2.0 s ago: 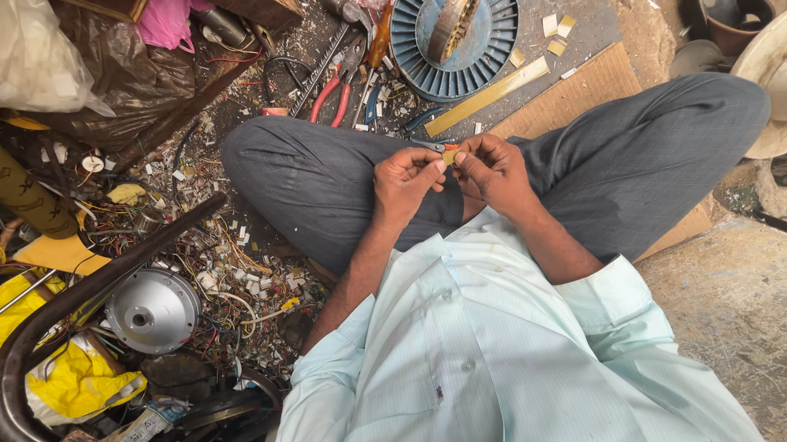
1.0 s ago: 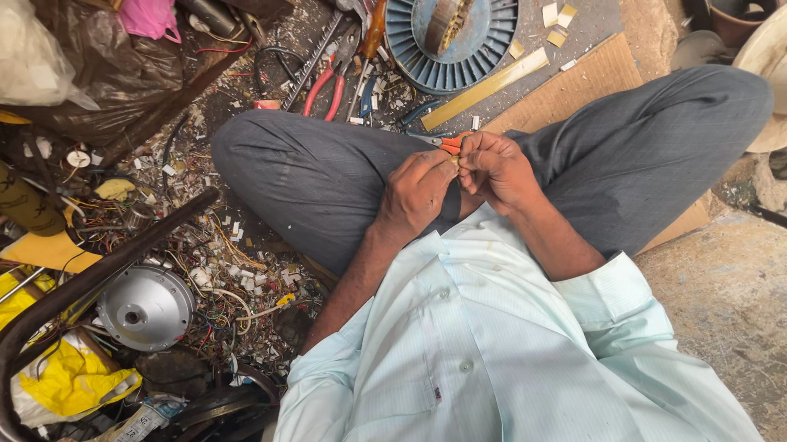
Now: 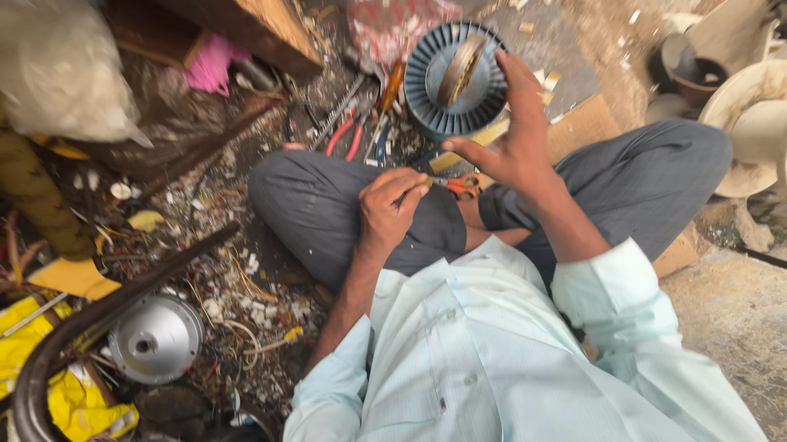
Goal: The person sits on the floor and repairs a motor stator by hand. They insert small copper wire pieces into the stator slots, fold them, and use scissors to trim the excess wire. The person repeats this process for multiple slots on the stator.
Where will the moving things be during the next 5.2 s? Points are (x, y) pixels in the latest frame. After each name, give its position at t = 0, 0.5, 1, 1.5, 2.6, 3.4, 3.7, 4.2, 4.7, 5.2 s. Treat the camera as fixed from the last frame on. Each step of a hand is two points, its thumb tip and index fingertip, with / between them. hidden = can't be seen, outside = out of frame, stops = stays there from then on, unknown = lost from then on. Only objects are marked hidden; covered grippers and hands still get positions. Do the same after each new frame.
round slotted metal motor stator: (460, 69) (478, 145) (470, 164) (475, 165) (477, 167) (481, 153) (460, 155) (464, 158) (476, 149) (470, 63)
small yellowish insulation piece: (430, 179) (423, 179) (441, 177) (448, 172) (446, 174) hidden hidden hidden hidden hidden
left hand: (423, 184)/(422, 175) (414, 184)/(414, 173) (436, 176)/(436, 168) (441, 178)/(442, 169) (438, 180)/(438, 169) (463, 211)/(454, 175) (452, 198)/(448, 172) (456, 198)/(451, 176) (455, 185)/(456, 164) (457, 108)/(451, 81)
right hand: (451, 145)/(507, 66) (479, 192)/(490, 96) (469, 217)/(469, 127) (468, 219)/(467, 131) (471, 219)/(472, 130) (468, 207)/(478, 118) (474, 171)/(471, 125) (465, 168)/(468, 128) (479, 159)/(482, 113) (556, 86)/(552, 77)

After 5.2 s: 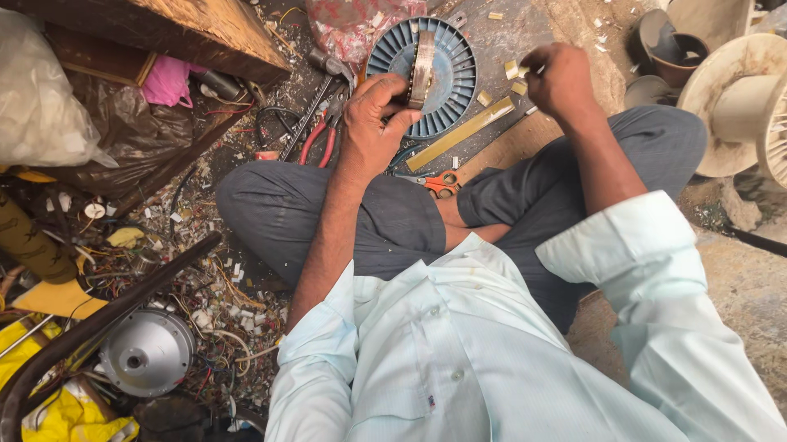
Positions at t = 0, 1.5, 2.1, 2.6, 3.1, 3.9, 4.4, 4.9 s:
round slotted metal motor stator: (421, 69) (410, 84) stops
small yellowish insulation piece: (510, 69) (478, 160) (440, 195) (441, 198) (440, 200) (436, 205) (432, 201) (427, 214)
left hand: (416, 113)/(407, 86) (427, 159)/(420, 144) (435, 193)/(434, 182) (435, 201)/(432, 197) (435, 199)/(433, 193) (427, 205)/(430, 203) (424, 202)/(421, 191) (418, 211)/(424, 202)
right hand: (528, 74)/(523, 65) (483, 158)/(486, 153) (449, 200)/(444, 189) (450, 198)/(445, 193) (447, 198)/(442, 191) (446, 202)/(441, 199) (441, 195)/(436, 199) (435, 216)/(434, 210)

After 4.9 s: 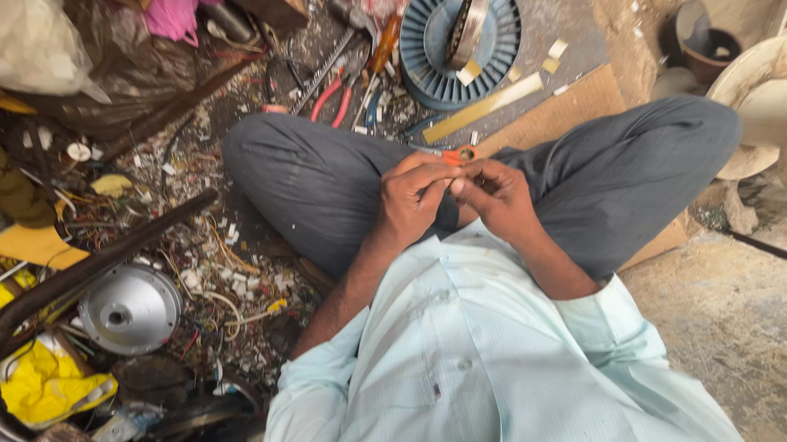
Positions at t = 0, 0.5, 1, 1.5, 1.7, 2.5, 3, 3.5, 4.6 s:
left hand: (444, 177)/(453, 168) (450, 179)/(447, 174) (453, 178)/(453, 168) (453, 178)/(454, 170) (455, 176)/(454, 173) (448, 169)/(448, 168) (524, 441)/(534, 416) outside (436, 193)/(432, 181)
right hand: (456, 186)/(455, 180) (462, 178)/(460, 176) (464, 176)/(461, 173) (466, 175)/(463, 172) (468, 174)/(464, 173) (466, 172)/(460, 167) (606, 402)/(601, 380) outside (463, 198)/(462, 189)

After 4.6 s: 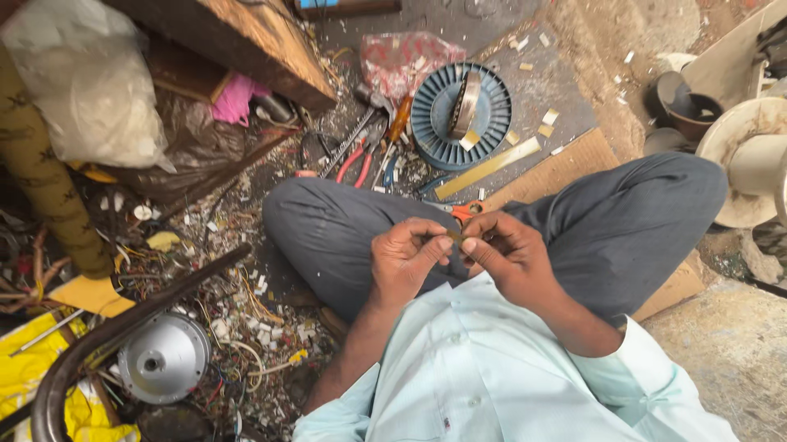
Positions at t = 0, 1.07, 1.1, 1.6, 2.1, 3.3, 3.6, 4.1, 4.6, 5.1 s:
round slotted metal motor stator: (465, 104) (465, 104) (465, 104) (465, 104) (465, 104) (482, 204) (475, 205) (481, 202) stops
small yellowish insulation piece: (456, 238) (468, 242) (465, 241) (471, 247) (447, 224) (454, 213) (455, 206) (451, 207) (452, 208) hidden
left hand: (447, 241)/(443, 230) (459, 254)/(459, 249) (458, 250)/(457, 246) (465, 256)/(467, 237) (446, 235)/(441, 226) (450, 213)/(447, 206) (449, 214)/(449, 203) (442, 213)/(441, 199) stops
right hand: (470, 245)/(470, 237) (472, 244)/(473, 232) (472, 248)/(473, 233) (478, 254)/(476, 251) (492, 196)/(521, 139) (480, 251)/(486, 165) (472, 252)/(476, 171) (477, 247)/(486, 162) stops

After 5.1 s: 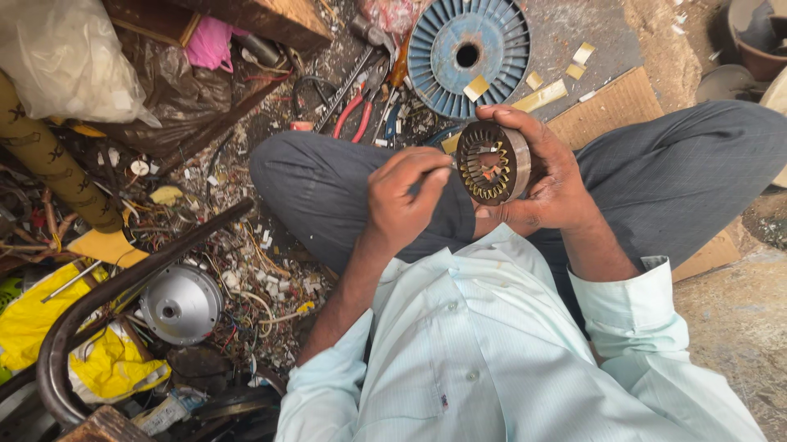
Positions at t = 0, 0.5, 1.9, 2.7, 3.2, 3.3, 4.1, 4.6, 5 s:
round slotted metal motor stator: (493, 162) (464, 147) (470, 41) (490, 39) stops
orange-handled scissors: (486, 172) (486, 172) (486, 172) (474, 167) (468, 164) (467, 160) (461, 206) (461, 200) (460, 198)
small gold and white insulation piece: (476, 88) (476, 88) (476, 88) (464, 151) (432, 179) (429, 182) (427, 173) (437, 166) (438, 165)
left hand: (448, 170)/(447, 158) (462, 194)/(457, 157) (467, 83)/(462, 57) (454, 165)/(447, 141) (426, 186)/(431, 174) (423, 191)/(422, 170) (423, 172)/(412, 156) (432, 165)/(422, 149) (433, 163)/(421, 148)
right hand: (485, 217)/(499, 114) (497, 177)/(482, 106) (553, 93)/(560, 73) (474, 147)/(467, 146) (482, 178)/(479, 161) (480, 168)/(481, 157) (471, 242)/(452, 194) (470, 234)/(455, 184) (469, 231)/(456, 184)

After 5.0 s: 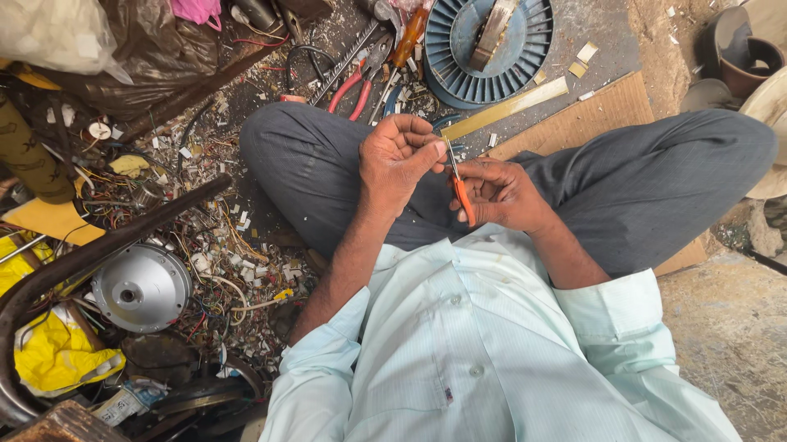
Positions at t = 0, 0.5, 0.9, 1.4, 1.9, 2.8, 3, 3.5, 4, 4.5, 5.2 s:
orange-handled scissors: (459, 184) (458, 183) (468, 161) hidden hidden hidden hidden hidden hidden hidden (474, 169)
small gold and white insulation piece: (444, 146) (442, 148) (442, 144) (471, 155) (479, 174) (482, 174) (484, 172) (469, 184) (461, 177) (470, 175) (468, 182)
left hand: (438, 143)/(427, 127) (438, 146)/(427, 130) (434, 149)/(434, 128) (462, 153)/(463, 141) (477, 174)/(476, 169) (478, 173)/(477, 169) (480, 173)/(478, 170) (463, 179)/(462, 177) (457, 175)/(459, 165) (460, 178)/(460, 164) (464, 184)/(464, 177)
right hand: (469, 216)/(458, 168) (466, 210)/(456, 168) (475, 174)/(483, 170) (481, 165)/(474, 155) (489, 174)/(484, 173) (493, 172)/(488, 168) (489, 168)/(486, 170) (480, 181)/(475, 178) stops

